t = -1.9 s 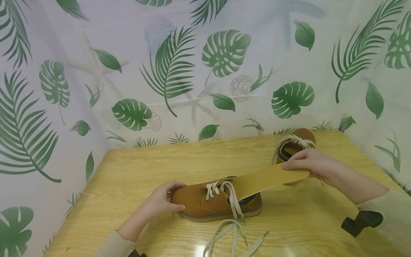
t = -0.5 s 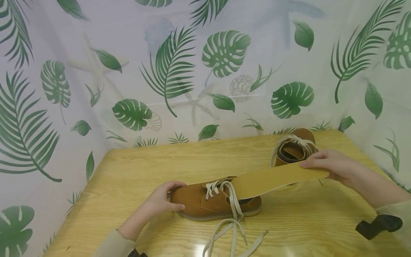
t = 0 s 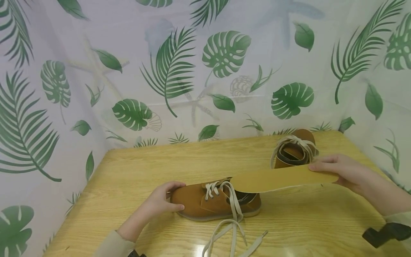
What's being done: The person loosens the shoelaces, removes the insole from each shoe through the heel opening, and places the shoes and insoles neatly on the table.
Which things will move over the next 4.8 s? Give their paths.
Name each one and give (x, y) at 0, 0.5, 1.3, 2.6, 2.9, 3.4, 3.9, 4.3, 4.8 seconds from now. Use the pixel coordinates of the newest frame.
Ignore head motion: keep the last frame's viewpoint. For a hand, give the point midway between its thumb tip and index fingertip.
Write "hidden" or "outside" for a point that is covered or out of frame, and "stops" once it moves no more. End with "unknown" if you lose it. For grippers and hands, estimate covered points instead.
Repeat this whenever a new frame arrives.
brown lace-up shoe: (215, 201) (214, 200) (213, 199) (214, 200) (212, 199) (204, 199) (192, 198) (186, 192) (183, 186)
tan insole: (281, 178) (284, 178) (284, 180) (283, 181) (283, 182) (281, 180) (278, 173) (270, 171) (265, 171)
left hand: (193, 190) (193, 192) (190, 190) (207, 190) (205, 191) (197, 189) (186, 185) (181, 178) (180, 172)

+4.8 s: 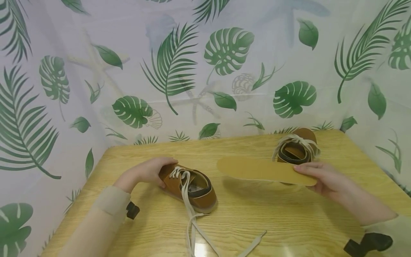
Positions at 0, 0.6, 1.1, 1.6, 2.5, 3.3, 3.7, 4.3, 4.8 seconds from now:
brown lace-up shoe: (184, 185) (184, 184) (184, 184) (185, 183) (184, 183) (173, 182) (157, 173) (136, 165) (132, 166)
tan insole: (266, 171) (268, 172) (268, 170) (267, 170) (263, 172) (260, 172) (257, 164) (251, 161) (247, 161)
left hand: (181, 170) (175, 165) (173, 175) (185, 177) (185, 180) (168, 172) (154, 165) (134, 161) (129, 161)
right hand: (293, 165) (294, 166) (293, 165) (291, 164) (287, 167) (284, 167) (278, 164) (267, 165) (261, 166)

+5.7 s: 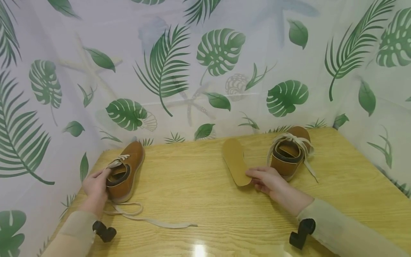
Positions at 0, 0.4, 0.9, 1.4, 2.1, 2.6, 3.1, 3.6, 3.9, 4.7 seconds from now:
left hand: (123, 166) (123, 166) (125, 166) (126, 166) (120, 159) (128, 151) (145, 148) (164, 149) (175, 150) (199, 151)
right hand: (249, 168) (248, 167) (247, 167) (249, 169) (251, 166) (255, 161) (262, 157) (274, 151) (281, 149) (291, 145)

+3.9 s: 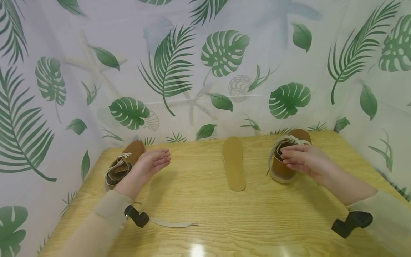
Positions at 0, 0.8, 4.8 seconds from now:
left hand: (177, 150) (201, 151) (278, 154)
right hand: (283, 150) (293, 147) (302, 154)

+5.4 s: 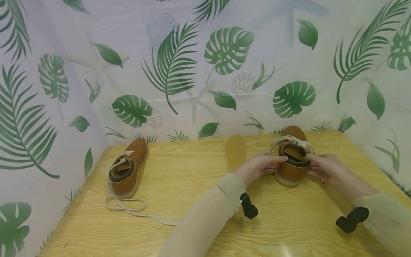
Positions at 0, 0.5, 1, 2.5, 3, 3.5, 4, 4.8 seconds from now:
brown lace-up shoe: (293, 155) (293, 154) (288, 150) (269, 148) (258, 156) (250, 165) (243, 174) (236, 192)
left hand: (284, 156) (288, 156) (284, 156) (259, 148) (241, 144) (224, 147) (212, 155) (200, 179)

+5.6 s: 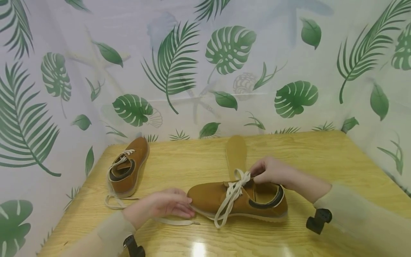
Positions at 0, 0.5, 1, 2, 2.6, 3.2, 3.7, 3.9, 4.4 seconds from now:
brown lace-up shoe: (237, 201) (234, 206) (230, 208) stops
left hand: (200, 198) (198, 206) (192, 210) (188, 198) (194, 196) (198, 198) stops
right hand: (253, 176) (250, 181) (247, 182) (245, 183) (244, 180) (246, 174) (250, 169) stops

